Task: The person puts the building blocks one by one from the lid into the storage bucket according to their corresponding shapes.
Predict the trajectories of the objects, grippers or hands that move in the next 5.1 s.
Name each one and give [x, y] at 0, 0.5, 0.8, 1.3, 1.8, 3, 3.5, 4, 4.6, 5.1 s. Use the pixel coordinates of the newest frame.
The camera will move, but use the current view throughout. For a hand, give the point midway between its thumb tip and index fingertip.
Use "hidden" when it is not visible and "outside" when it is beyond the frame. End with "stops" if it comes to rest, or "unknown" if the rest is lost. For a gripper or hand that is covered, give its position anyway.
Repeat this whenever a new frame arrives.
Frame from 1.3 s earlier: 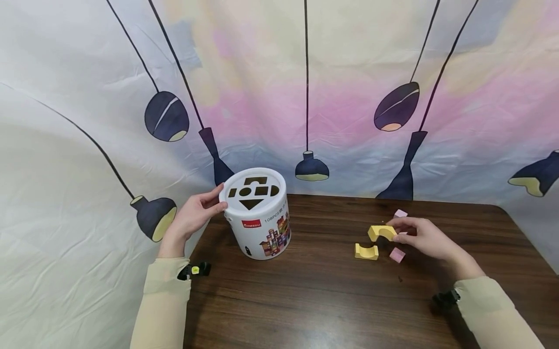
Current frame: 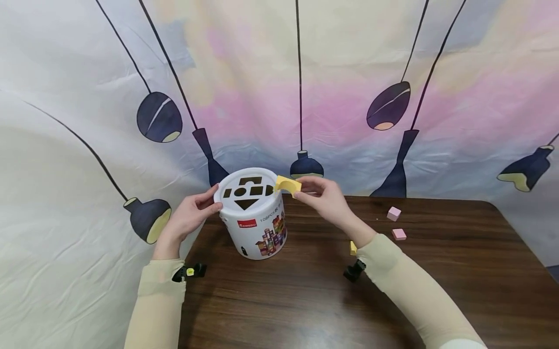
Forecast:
yellow arch block: [288, 185] [270, 180] [257, 174] [250, 174] [249, 175] [249, 176] hidden hidden hidden hidden
right hand: [288, 189] [269, 183] [257, 174] [249, 172] [249, 174] [247, 173] [249, 176] [251, 172] [281, 173] [329, 186]

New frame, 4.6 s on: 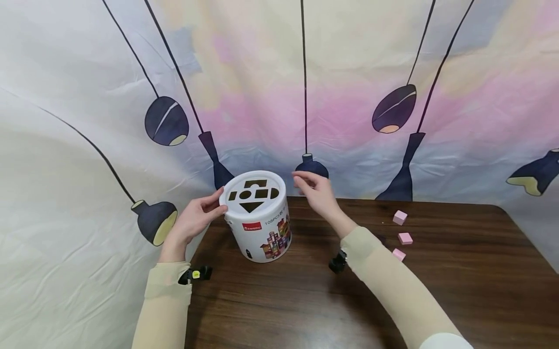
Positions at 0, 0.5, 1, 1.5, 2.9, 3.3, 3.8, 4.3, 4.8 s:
right hand: [286, 176] [334, 189] [358, 194] [362, 233] [365, 259] [364, 258] [366, 260] [365, 260] [362, 256]

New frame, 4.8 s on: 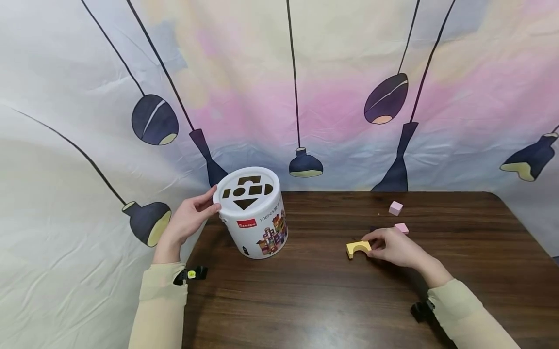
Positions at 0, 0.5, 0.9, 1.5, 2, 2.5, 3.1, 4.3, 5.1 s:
yellow arch block: [358, 248] [343, 232] [328, 222] [298, 195] [275, 183] [259, 173] [250, 173] [248, 173] hidden
right hand: [359, 249] [344, 234] [327, 224] [298, 198] [274, 184] [259, 174] [250, 172] stops

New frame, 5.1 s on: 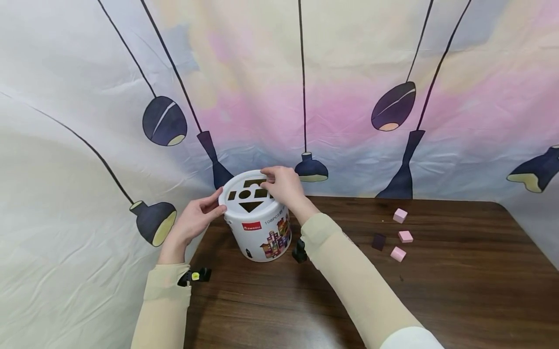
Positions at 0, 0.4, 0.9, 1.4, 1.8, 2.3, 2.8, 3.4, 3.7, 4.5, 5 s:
right hand: [253, 177] [254, 175] [280, 178] [324, 196] [353, 212] [381, 230] [388, 250] [390, 257] [389, 258] [389, 257] [384, 250]

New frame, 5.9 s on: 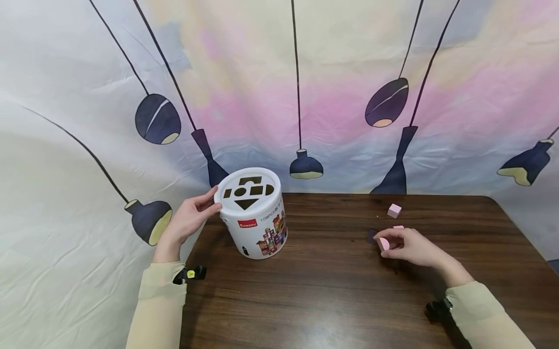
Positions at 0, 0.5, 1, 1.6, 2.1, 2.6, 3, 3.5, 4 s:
pink half-round block: [384, 244] [365, 227] [342, 218] [313, 203] [288, 185] [276, 181] [272, 180] [270, 184] [268, 185]
right hand: [373, 247] [354, 230] [331, 221] [302, 205] [277, 186] [264, 182] [260, 181] [258, 185] [256, 186]

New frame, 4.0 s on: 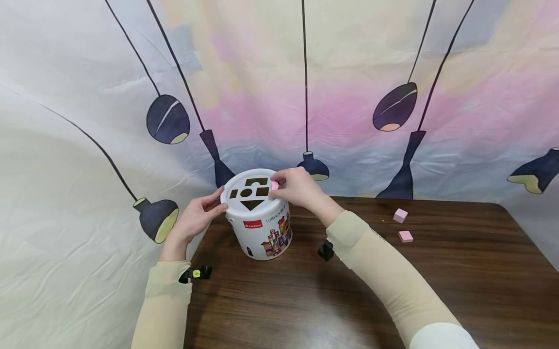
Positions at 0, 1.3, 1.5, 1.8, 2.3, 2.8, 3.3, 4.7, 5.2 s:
right hand: [263, 187] [281, 181] [306, 184] [342, 196] [366, 227] [372, 240] [369, 240] [369, 240] [371, 235]

